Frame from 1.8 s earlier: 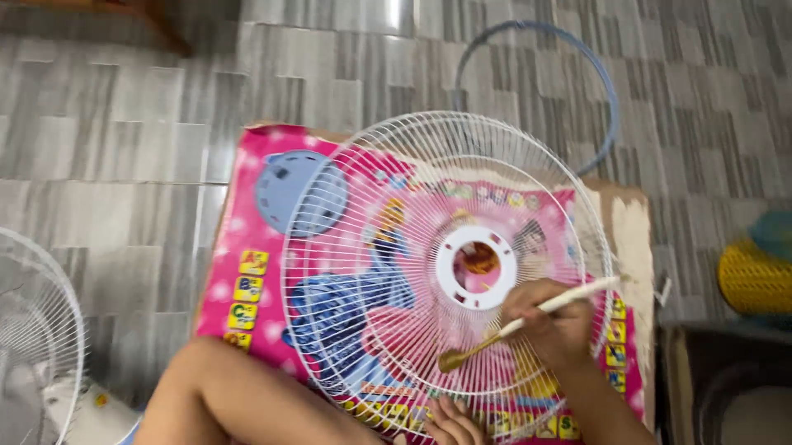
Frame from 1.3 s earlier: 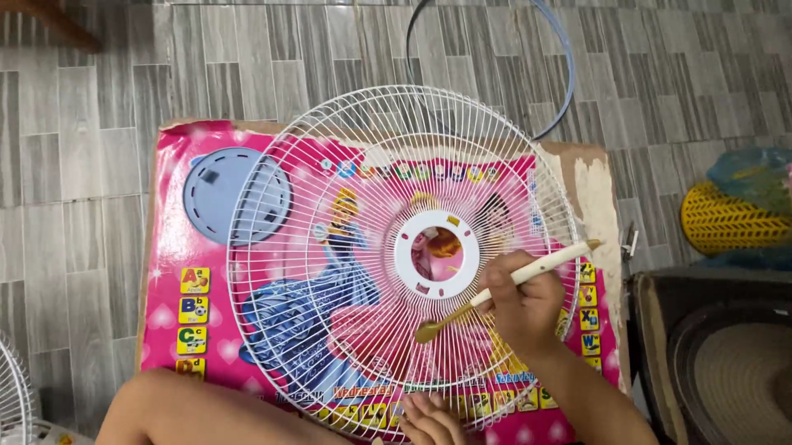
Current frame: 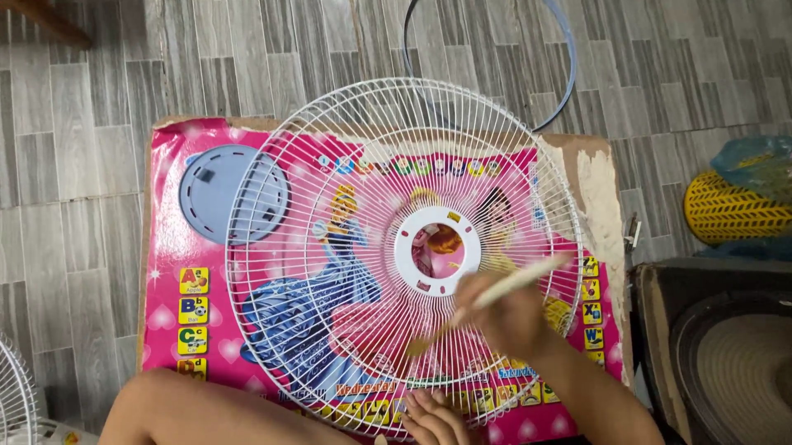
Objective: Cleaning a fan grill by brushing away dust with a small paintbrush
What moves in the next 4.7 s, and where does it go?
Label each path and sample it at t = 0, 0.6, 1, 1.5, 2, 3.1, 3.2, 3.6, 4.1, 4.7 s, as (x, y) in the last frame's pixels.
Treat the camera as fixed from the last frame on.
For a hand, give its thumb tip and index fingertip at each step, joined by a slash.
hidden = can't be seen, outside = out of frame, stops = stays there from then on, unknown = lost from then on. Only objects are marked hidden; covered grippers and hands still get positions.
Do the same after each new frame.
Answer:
white-handled brush with a golden head: (491, 297) (471, 330) (538, 290) (481, 323) (498, 295) (472, 333) (499, 297) (514, 277) (510, 295) (492, 311)
right hand: (471, 304)/(468, 304) (452, 327)/(453, 327) (506, 292)/(500, 294) (461, 321)/(463, 321) (468, 306)/(464, 312) (453, 339)/(461, 341) (474, 303)/(474, 310) (484, 283)/(480, 290) (474, 302)/(477, 305) (469, 310)/(471, 312)

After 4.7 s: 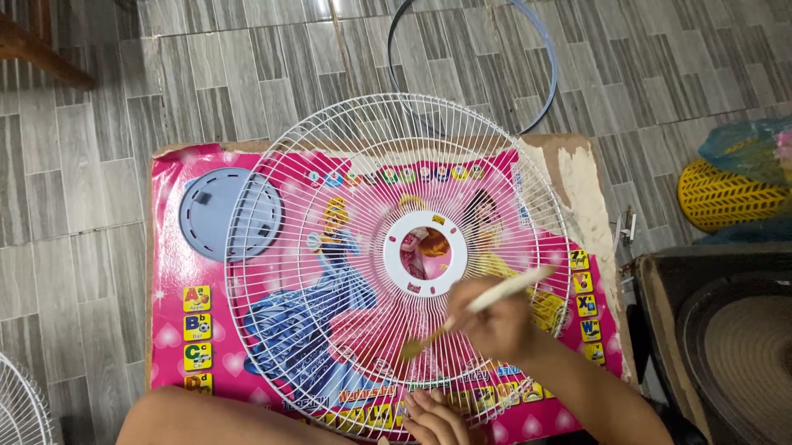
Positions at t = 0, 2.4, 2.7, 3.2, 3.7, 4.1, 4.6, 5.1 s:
white-handled brush with a golden head: (479, 305) hidden (499, 277) (504, 280) (488, 302) (505, 270) (474, 317) (513, 267)
left hand: (428, 398)/(431, 391) (422, 412)/(428, 414) (413, 394)/(429, 392) stops
right hand: (456, 306)/(459, 308) (438, 368)/(440, 371) (483, 283)/(474, 285) (485, 281)/(482, 293) (466, 305)/(466, 308) (487, 263)/(486, 268) (449, 333)/(456, 331) (494, 263)/(491, 268)

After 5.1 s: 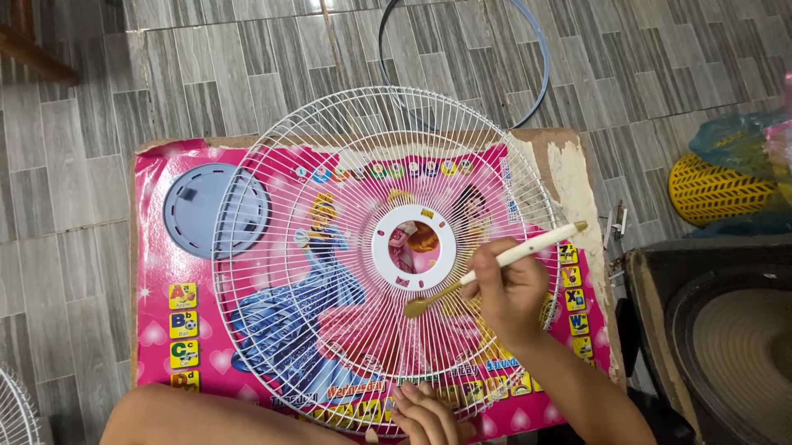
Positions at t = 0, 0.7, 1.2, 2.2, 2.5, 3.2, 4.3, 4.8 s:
white-handled brush with a golden head: (496, 262) (478, 289) (492, 269) (492, 264) (493, 263) (500, 295) (501, 300) (482, 284)
right hand: (477, 258)/(475, 263) (454, 294)/(457, 300) (473, 265)/(471, 269) (473, 258)/(471, 266) (475, 260)/(471, 263) (485, 291)/(478, 295) (484, 289)/(475, 296) (462, 276)/(455, 285)

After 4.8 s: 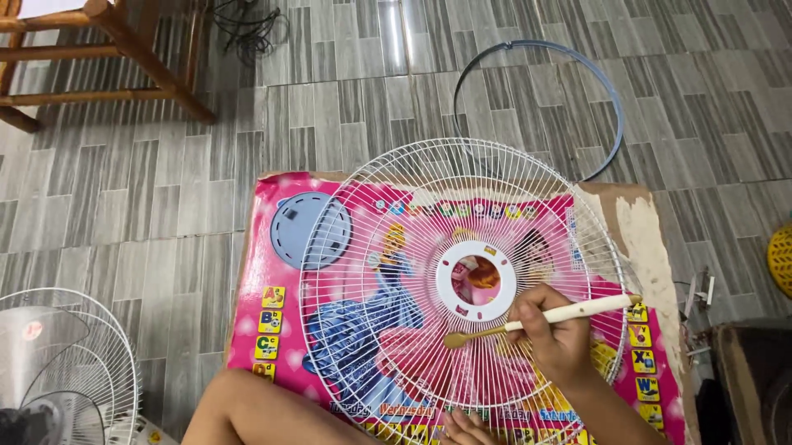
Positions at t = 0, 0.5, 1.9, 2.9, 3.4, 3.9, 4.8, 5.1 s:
white-handled brush with a golden head: (542, 318) (522, 346) (538, 306) (520, 335) (513, 340) (515, 334) (535, 311) (542, 310)
right hand: (522, 308)/(515, 316) (496, 341)/(506, 352) (520, 301)/(521, 304) (502, 328)/(511, 341) (477, 352)/(492, 343) (484, 336)/(501, 342) (511, 296)/(519, 318) (514, 296)/(523, 317)

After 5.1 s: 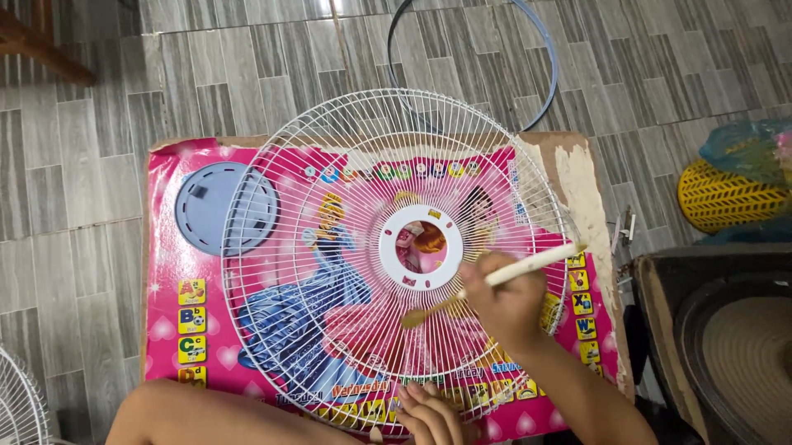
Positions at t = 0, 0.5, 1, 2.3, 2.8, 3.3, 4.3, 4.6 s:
white-handled brush with a golden head: (493, 279) (474, 313) (503, 280) (479, 294) (471, 313) (485, 299) (492, 294) (500, 298)
right hand: (465, 268)/(474, 289) (440, 316)/(460, 326) (475, 267)/(478, 288) (468, 309)/(454, 299) (436, 315)/(464, 316) (451, 292)/(471, 312) (462, 292)/(484, 305) (466, 293)/(490, 304)

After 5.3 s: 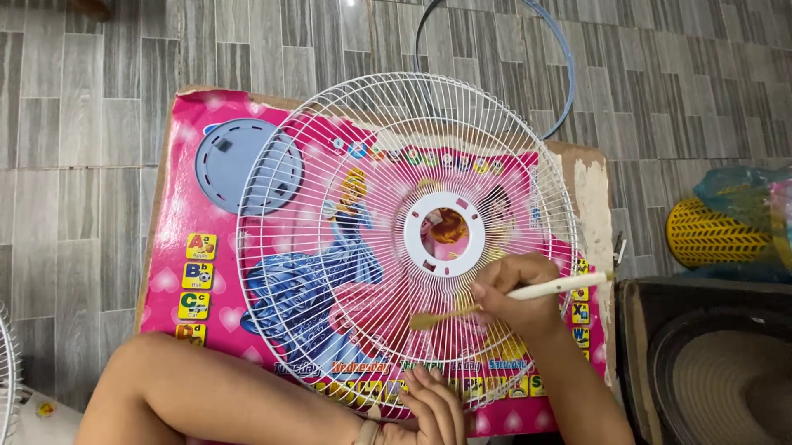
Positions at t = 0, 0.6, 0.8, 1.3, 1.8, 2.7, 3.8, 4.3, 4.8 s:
white-handled brush with a golden head: (512, 297) (510, 303) (492, 300) (507, 304) (501, 313) (489, 306) (479, 302) (484, 315) (486, 310)
right hand: (475, 298)/(502, 304) (469, 304)/(503, 317) (458, 308)/(485, 312) (467, 312)/(500, 322) (460, 319)/(502, 324) (453, 329)/(477, 318) (438, 308)/(461, 312) (440, 321)/(465, 325) (445, 314)/(473, 319)

